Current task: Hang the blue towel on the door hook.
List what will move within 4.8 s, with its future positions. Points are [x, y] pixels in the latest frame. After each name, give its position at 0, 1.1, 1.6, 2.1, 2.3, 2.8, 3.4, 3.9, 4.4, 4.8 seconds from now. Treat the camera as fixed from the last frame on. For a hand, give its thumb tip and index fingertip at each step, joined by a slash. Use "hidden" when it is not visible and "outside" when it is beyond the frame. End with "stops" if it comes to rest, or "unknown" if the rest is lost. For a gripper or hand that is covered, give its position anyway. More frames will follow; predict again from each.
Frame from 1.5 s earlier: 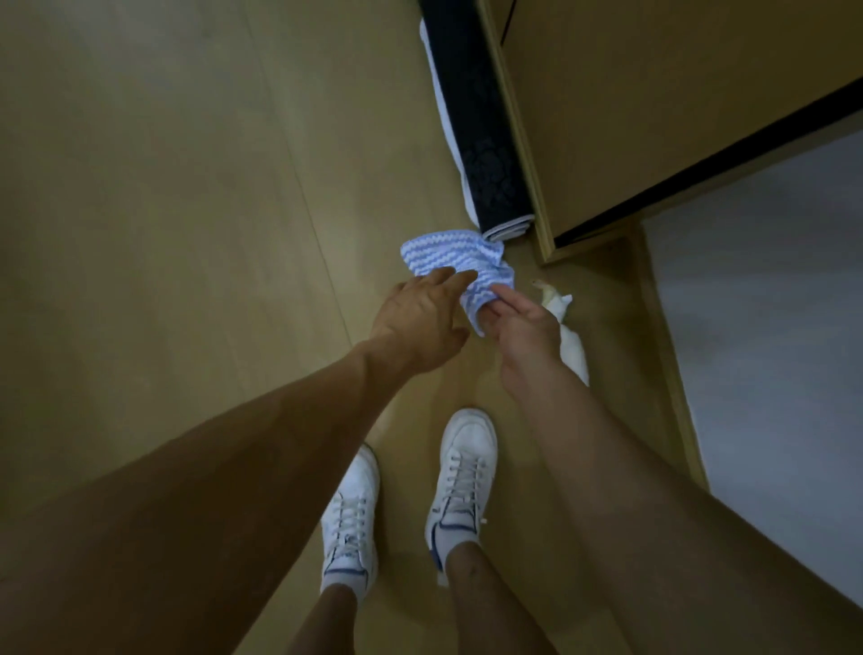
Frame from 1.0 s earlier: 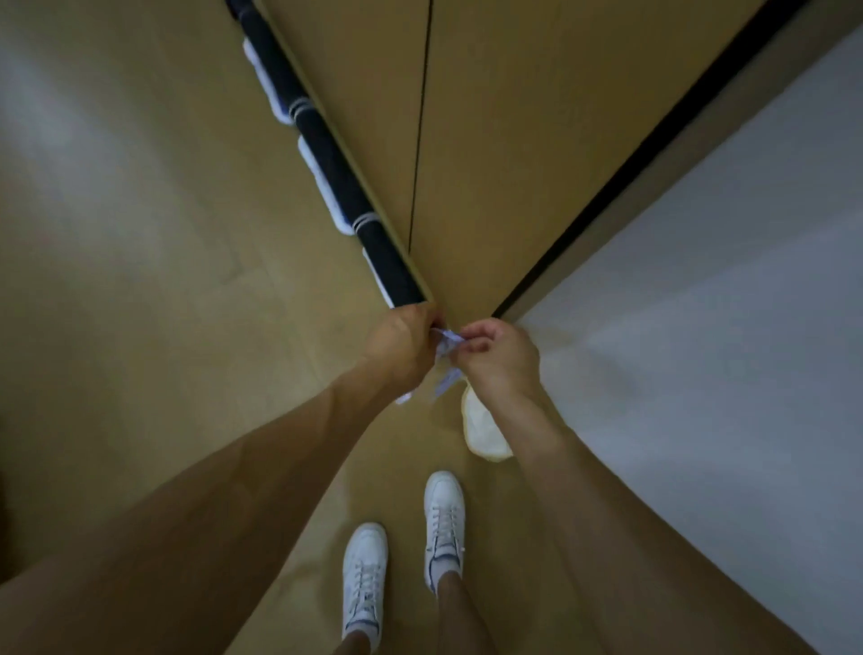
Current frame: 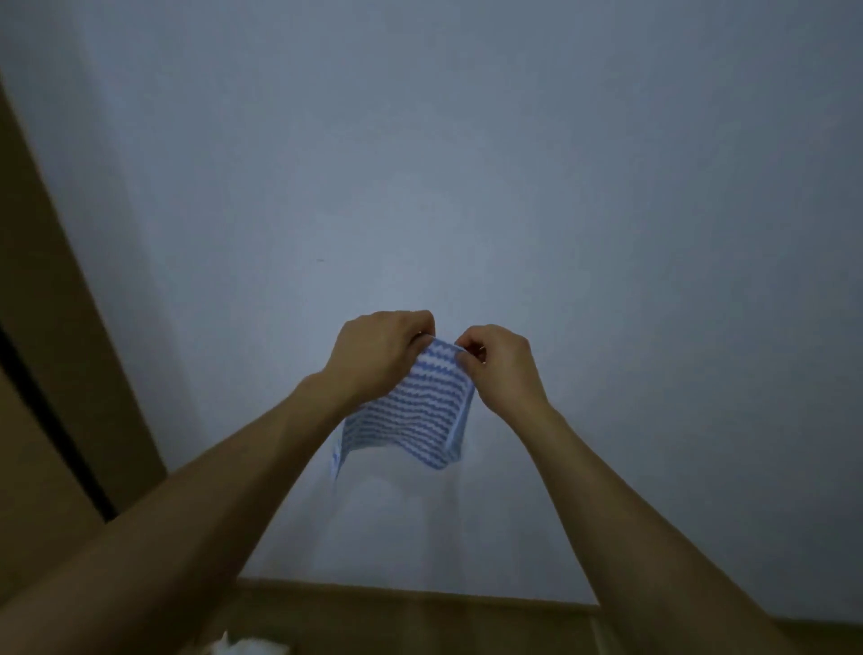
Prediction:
blue and white zigzag towel: [415, 408] outside outside outside outside outside outside outside outside outside
left hand: [430, 327]/[425, 337] outside outside outside outside outside outside outside outside outside
right hand: [460, 351]/[457, 355] outside outside outside outside outside outside outside outside outside

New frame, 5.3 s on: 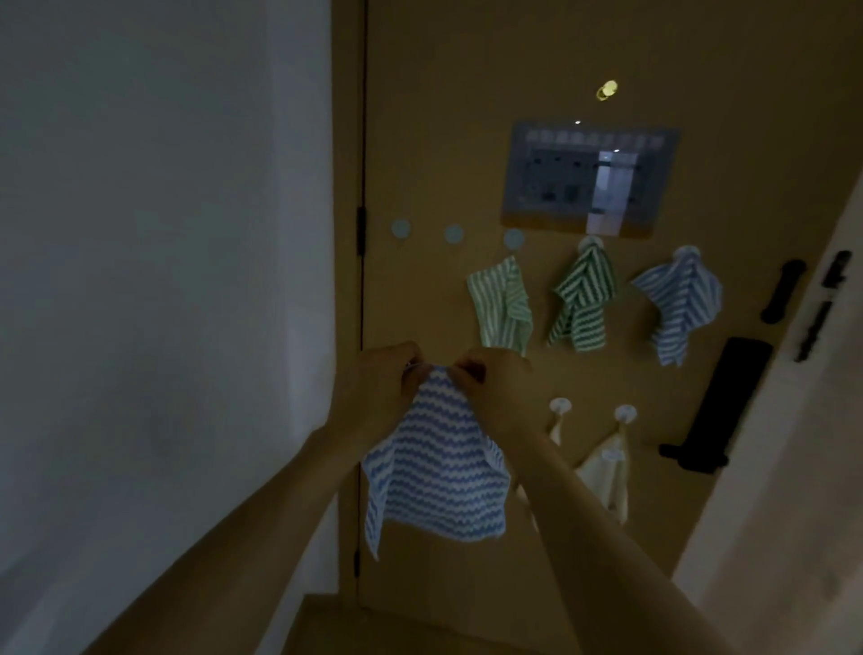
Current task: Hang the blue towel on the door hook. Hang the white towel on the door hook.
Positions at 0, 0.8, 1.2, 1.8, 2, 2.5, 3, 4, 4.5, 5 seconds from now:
blue and white zigzag towel: [437, 462] [441, 312] [445, 294] [441, 298] [442, 296] [450, 292] [450, 292] hidden hidden hidden
left hand: [421, 358]/[415, 379] [430, 253]/[425, 271] [438, 236]/[431, 249] [432, 272]/[426, 279] [422, 286]/[418, 291] [420, 288]/[413, 278] [419, 341]/[399, 319] outside unknown
right hand: [457, 365]/[455, 379] [457, 254]/[460, 264] [465, 238]/[468, 246] [477, 286]/[474, 297] [474, 296]/[471, 305] [468, 294]/[482, 278] [438, 339]/[445, 314] outside/[208, 627] unknown

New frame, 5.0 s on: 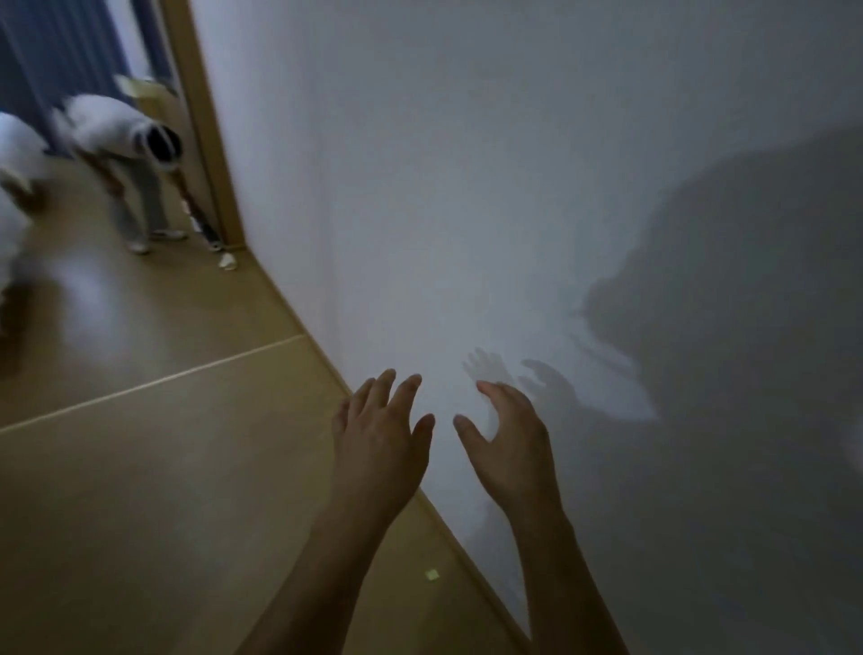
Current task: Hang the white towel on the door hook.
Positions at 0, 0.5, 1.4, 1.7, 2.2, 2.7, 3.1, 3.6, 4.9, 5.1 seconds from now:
left hand: [430, 410]/[413, 368] [323, 357]/[300, 333] [173, 255]/[158, 241] [169, 222]/[153, 210] [182, 195]/[166, 186] [173, 167]/[164, 160] [156, 161]/[148, 155] [149, 141]/[141, 137] [164, 155]/[164, 154] [173, 169]/[173, 167]
right hand: [455, 410]/[479, 376] [342, 355]/[355, 328] [191, 259]/[206, 242] [187, 228]/[197, 216] [192, 195]/[199, 188] [182, 173]/[194, 169] [167, 165]/[178, 162] [159, 144]/[167, 143] [181, 164]/[189, 167] [188, 173]/[195, 176]

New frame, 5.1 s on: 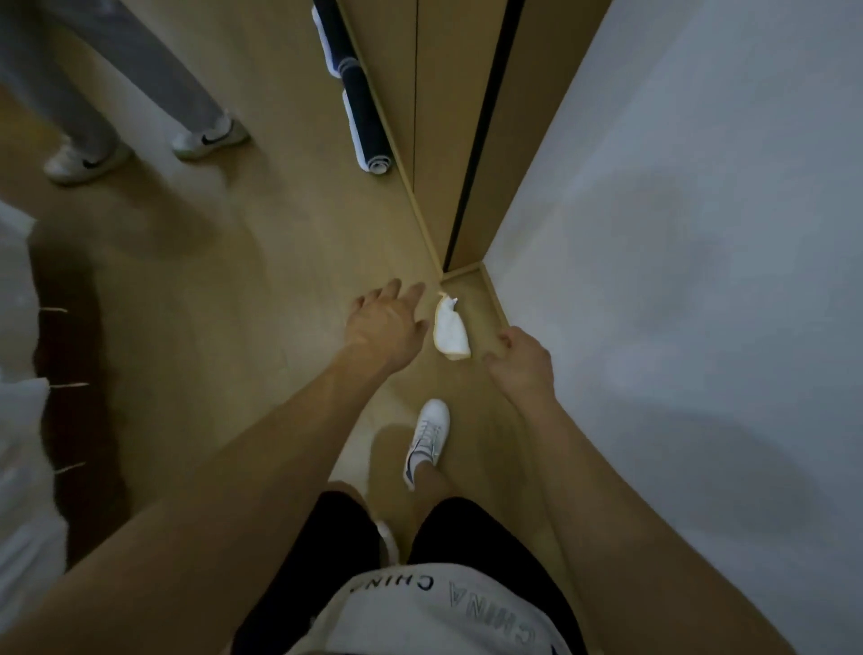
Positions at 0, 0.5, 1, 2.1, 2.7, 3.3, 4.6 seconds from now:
white towel with yellow trim: [450, 330] [450, 330] [450, 330] [451, 330] [466, 339] [580, 311] hidden
left hand: [426, 315]/[418, 276] [426, 327]/[429, 303] [424, 359]/[431, 338] [427, 353]/[438, 333] [467, 313]/[470, 303] [629, 247]/[617, 249] unknown
right hand: [485, 350]/[499, 334] [461, 345]/[471, 338] [452, 354]/[457, 345] [456, 355]/[455, 350] [474, 311]/[477, 305] [630, 262]/[626, 257] unknown

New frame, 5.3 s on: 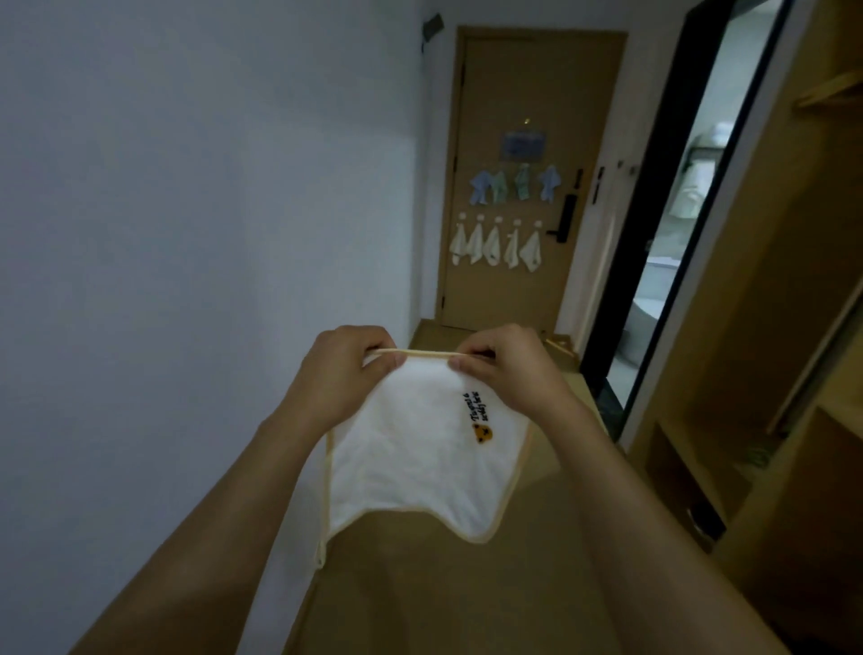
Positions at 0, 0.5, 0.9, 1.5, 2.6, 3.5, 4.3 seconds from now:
white towel with yellow trim: [421, 443] [442, 350] [472, 288] [469, 257] [473, 220] [465, 201] [474, 196]
left hand: [398, 354]/[396, 363] [439, 297]/[438, 303] [478, 253]/[476, 258] [453, 237]/[451, 237] [462, 202]/[460, 200] [470, 182]/[471, 181] [474, 175]/[474, 178]
right hand: [452, 359]/[458, 371] [470, 309]/[474, 317] [477, 260]/[481, 263] [494, 234]/[503, 242] [492, 213]/[493, 214] [470, 179]/[470, 182] [475, 174]/[475, 177]

